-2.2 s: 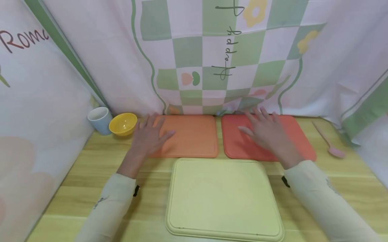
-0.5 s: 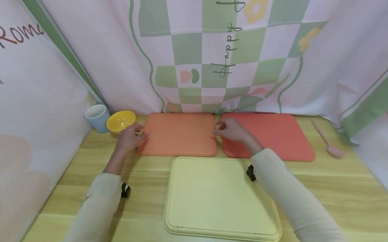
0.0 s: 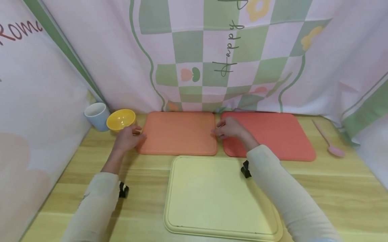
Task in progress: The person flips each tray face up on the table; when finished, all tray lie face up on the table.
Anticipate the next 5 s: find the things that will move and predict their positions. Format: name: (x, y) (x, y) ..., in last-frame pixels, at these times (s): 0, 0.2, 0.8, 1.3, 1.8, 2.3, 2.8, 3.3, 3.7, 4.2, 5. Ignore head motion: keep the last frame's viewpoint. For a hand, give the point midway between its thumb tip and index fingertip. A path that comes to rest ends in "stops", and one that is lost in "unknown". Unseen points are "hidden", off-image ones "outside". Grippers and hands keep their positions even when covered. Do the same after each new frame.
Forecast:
orange tray: (179, 133) (179, 133) (179, 133) (178, 133) (177, 132) (178, 128) (178, 124) (176, 114) (173, 112) (169, 117) (181, 121)
left hand: (151, 131) (152, 132) (151, 132) (148, 132) (147, 132) (147, 130) (147, 121) (141, 115) (134, 112) (136, 117) (149, 123)
right hand: (222, 128) (221, 129) (220, 127) (221, 125) (222, 125) (223, 122) (226, 118) (225, 111) (224, 111) (226, 112) (228, 105)

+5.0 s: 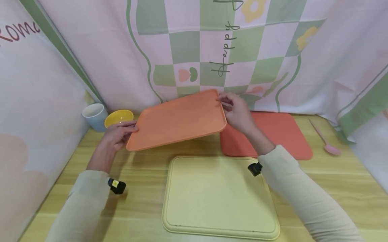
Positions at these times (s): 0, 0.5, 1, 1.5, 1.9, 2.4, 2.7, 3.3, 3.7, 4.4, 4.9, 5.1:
orange tray: (178, 122) (179, 124) (178, 127) (179, 128) (178, 130) (177, 132) stops
left hand: (147, 124) (147, 124) (145, 123) (148, 125) (148, 126) (148, 129) (147, 131) (146, 132) (148, 129) (179, 123) (201, 126) (208, 127)
right hand: (225, 105) (228, 108) (224, 115) (225, 121) (225, 124) (223, 126) (221, 127) (220, 127) (222, 125) (234, 123) (248, 120) (252, 120)

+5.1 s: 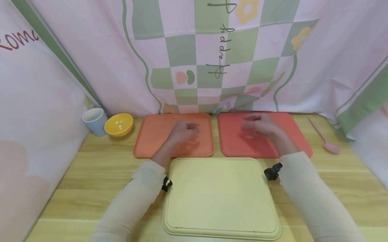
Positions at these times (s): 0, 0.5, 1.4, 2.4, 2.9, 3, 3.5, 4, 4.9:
red tray: (263, 134) (263, 134) (263, 134) (263, 134) (263, 134) (263, 133) (264, 127) (265, 123) (267, 106)
left hand: (207, 128) (217, 129) (231, 124) (236, 123) (233, 121) (233, 121) (227, 115) (229, 113) (218, 104)
right hand: (250, 120) (268, 121) (302, 122) unknown

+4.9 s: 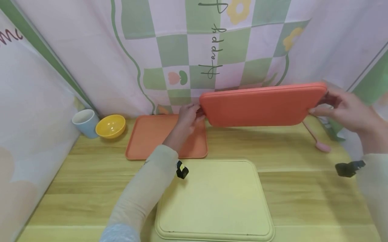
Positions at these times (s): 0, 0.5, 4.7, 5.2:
red tray: (260, 106) (265, 113) (261, 135) (261, 135)
left hand: (211, 105) (217, 113) (220, 132) (217, 126)
right hand: (315, 103) (324, 110) unknown

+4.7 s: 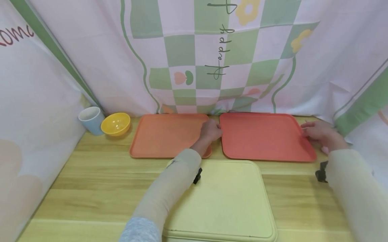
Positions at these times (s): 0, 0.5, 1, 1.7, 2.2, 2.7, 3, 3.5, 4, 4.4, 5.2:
pale yellow tray: (216, 199) (216, 199) (216, 199) (216, 199) (216, 199) (216, 199) (216, 199) (215, 198) (217, 197) (216, 193) (217, 146)
left hand: (224, 132) (222, 127) (213, 128) (192, 139) (175, 153) (173, 167) (173, 168) (174, 169) (175, 170) (175, 165) (170, 126)

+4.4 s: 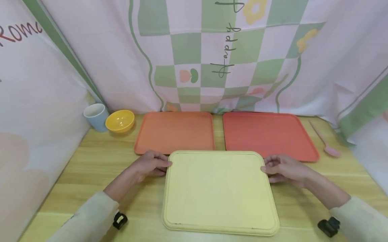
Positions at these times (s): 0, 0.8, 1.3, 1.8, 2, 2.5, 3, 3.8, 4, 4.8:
pale yellow tray: (219, 191) (222, 145) (223, 122) (222, 123) (222, 123) (222, 124) (221, 119) (217, 142) (216, 145) (217, 158)
left hand: (179, 163) (175, 124) (168, 112) (172, 119) (174, 124) (175, 130) (176, 127) (178, 139) (178, 140) (178, 149)
right hand: (270, 167) (284, 125) (288, 120) (288, 123) (286, 124) (284, 120) (282, 113) (270, 140) (269, 144) (268, 152)

